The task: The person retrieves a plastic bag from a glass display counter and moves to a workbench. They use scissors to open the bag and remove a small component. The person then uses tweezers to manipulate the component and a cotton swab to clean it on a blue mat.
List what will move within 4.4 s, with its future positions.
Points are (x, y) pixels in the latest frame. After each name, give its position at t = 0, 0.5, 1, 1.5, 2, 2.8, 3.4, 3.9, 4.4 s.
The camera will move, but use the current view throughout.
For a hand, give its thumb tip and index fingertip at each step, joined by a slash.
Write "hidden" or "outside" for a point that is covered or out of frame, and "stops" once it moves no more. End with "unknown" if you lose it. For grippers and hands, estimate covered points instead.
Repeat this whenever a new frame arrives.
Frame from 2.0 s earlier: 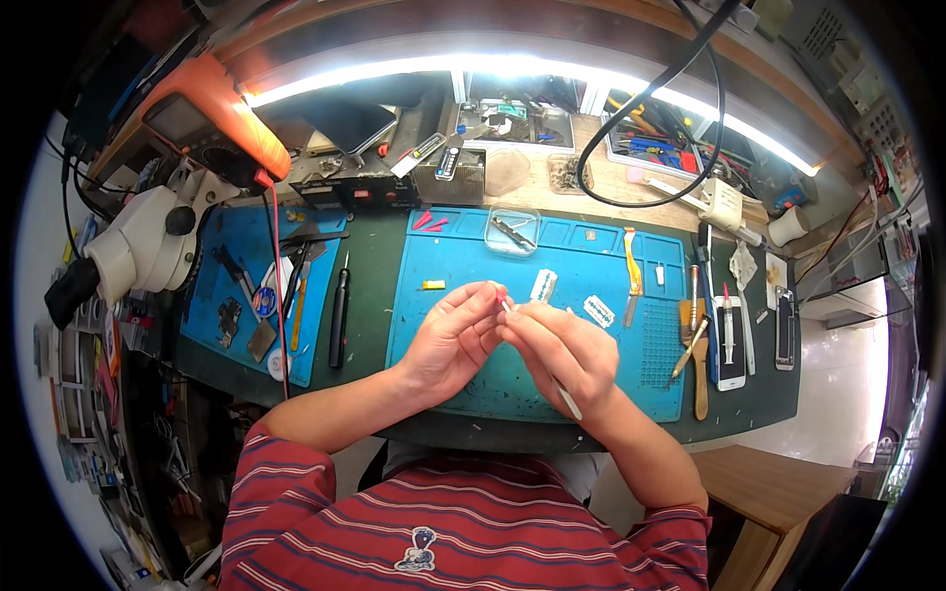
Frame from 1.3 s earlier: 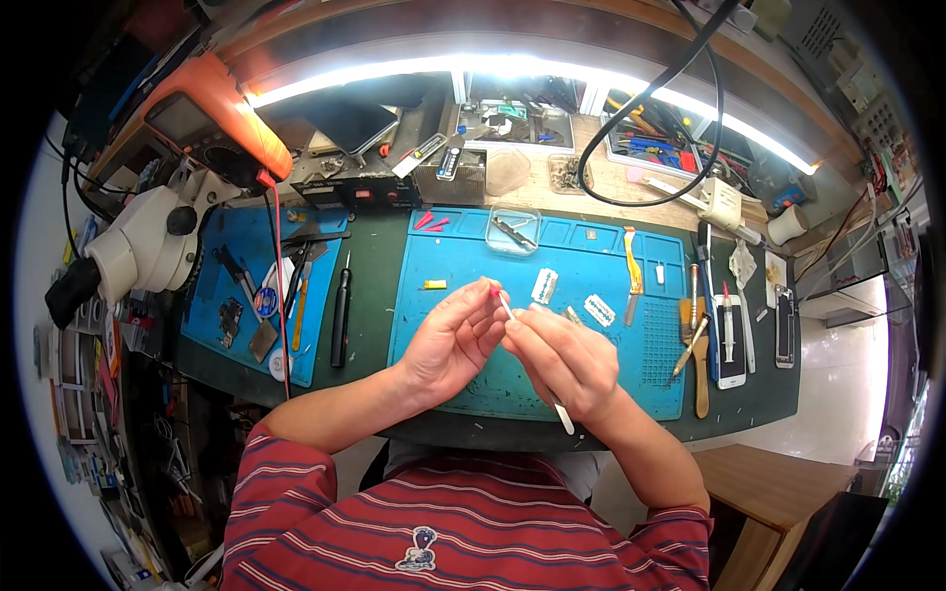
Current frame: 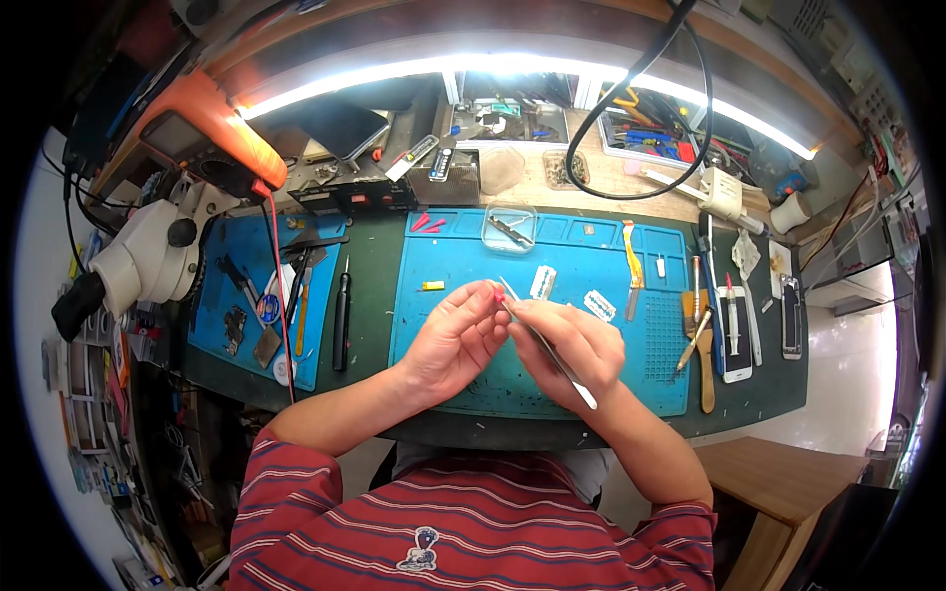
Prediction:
metal tweezers: (550, 349) (565, 348) (549, 371) (547, 376) (543, 377) (561, 366) (555, 363) (534, 377) (524, 374)
small red component: (498, 297) (514, 311) (508, 312) (506, 304) (507, 303) (499, 300) (506, 305) (502, 307) (494, 300)
left hand: (480, 288)/(496, 289) (491, 305)/(507, 296) (488, 305)/(507, 305) (483, 297)/(502, 302) (479, 293)/(499, 299) (479, 290)/(494, 299) (484, 294)/(499, 298) (481, 295)/(495, 299) (473, 290)/(487, 295)
right hand: (517, 324)/(525, 307) (525, 327)/(533, 315) (523, 342)/(518, 331) (528, 352)/(519, 339) (525, 351)/(517, 335) (519, 342)/(527, 330) (514, 333)/(520, 319) (509, 348)/(513, 328) (514, 349)/(509, 329)

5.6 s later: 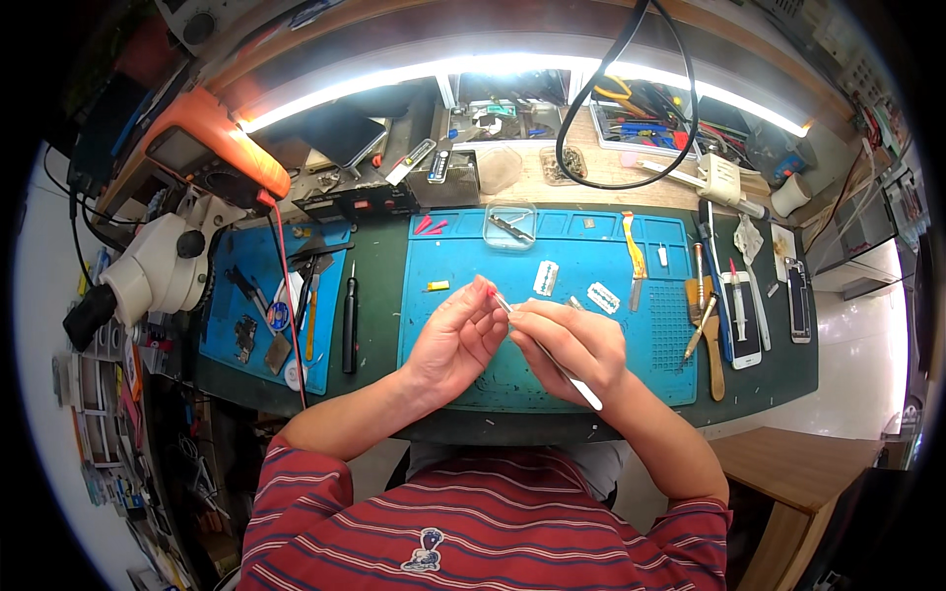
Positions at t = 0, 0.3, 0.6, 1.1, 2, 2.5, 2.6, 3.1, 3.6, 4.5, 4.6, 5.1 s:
metal tweezers: (550, 356) (547, 355) (546, 352) (524, 364) (518, 364) (524, 365) (524, 365) (527, 368) (551, 353) (592, 285) (592, 285) (625, 317)
small red component: (491, 293) (492, 292) (501, 301) (495, 303) (487, 290) (487, 288) (486, 288) (487, 287) (478, 278) (483, 316) (483, 318) (486, 338)
left hand: (470, 280)/(484, 290) (473, 282)/(488, 291) (478, 288)/(491, 295) (475, 289)/(488, 291) (467, 282)/(480, 289) (468, 281)/(478, 286) (468, 281)/(478, 286) (466, 278)/(484, 287) (461, 268)/(478, 275) (489, 288)/(492, 266) (496, 294)/(495, 263) (472, 330)/(475, 317)
right hand: (518, 330)/(522, 317) (515, 331)/(521, 319) (516, 332)/(515, 313) (518, 339)/(507, 319) (514, 345)/(505, 321) (518, 344)/(510, 319) (518, 344)/(510, 319) (521, 344)/(510, 324) (535, 330)/(529, 315) (572, 280)/(553, 275) (573, 280)/(552, 277) (612, 308)/(592, 304)

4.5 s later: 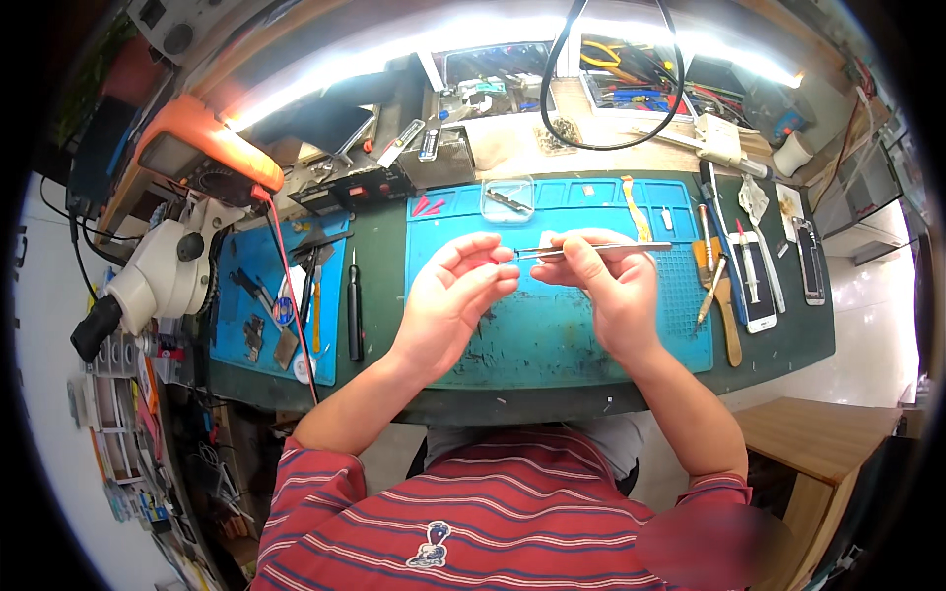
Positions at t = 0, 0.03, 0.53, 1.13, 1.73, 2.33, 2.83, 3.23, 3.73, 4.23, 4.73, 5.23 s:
metal tweezers: (594, 250) (594, 250) (633, 283) (657, 317) stops
small red component: (487, 292) (487, 294) (491, 314) (513, 342) (537, 373) (540, 374) (538, 363) hidden hidden hidden hidden hidden
small yellow and white piece: (439, 264) (439, 264) (439, 264) (439, 264) (439, 264) (439, 264) (439, 264) (439, 264) (439, 264) (439, 264) (445, 265) (370, 225)
left hand: (489, 262)/(491, 239) (497, 267)/(495, 237) (477, 307)/(478, 293) (483, 346)/(495, 329) (510, 367)/(504, 370) (532, 380)/(527, 370) (519, 364)/(510, 365) (457, 451)/(459, 441) (304, 564)/(350, 566) (429, 292)/(421, 270) (438, 267)/(434, 263) (365, 230)/(364, 223)
right hand: (572, 245)/(553, 243) (574, 245)/(553, 245) (618, 274)/(597, 271) (666, 309)/(651, 274) (550, 380)/(552, 369) (547, 377)/(535, 369) (562, 368)/(550, 362) (705, 169)/(705, 161) (668, 86)/(669, 89) (633, 203)/(653, 198) (556, 262)/(564, 256) (506, 262)/(519, 260)

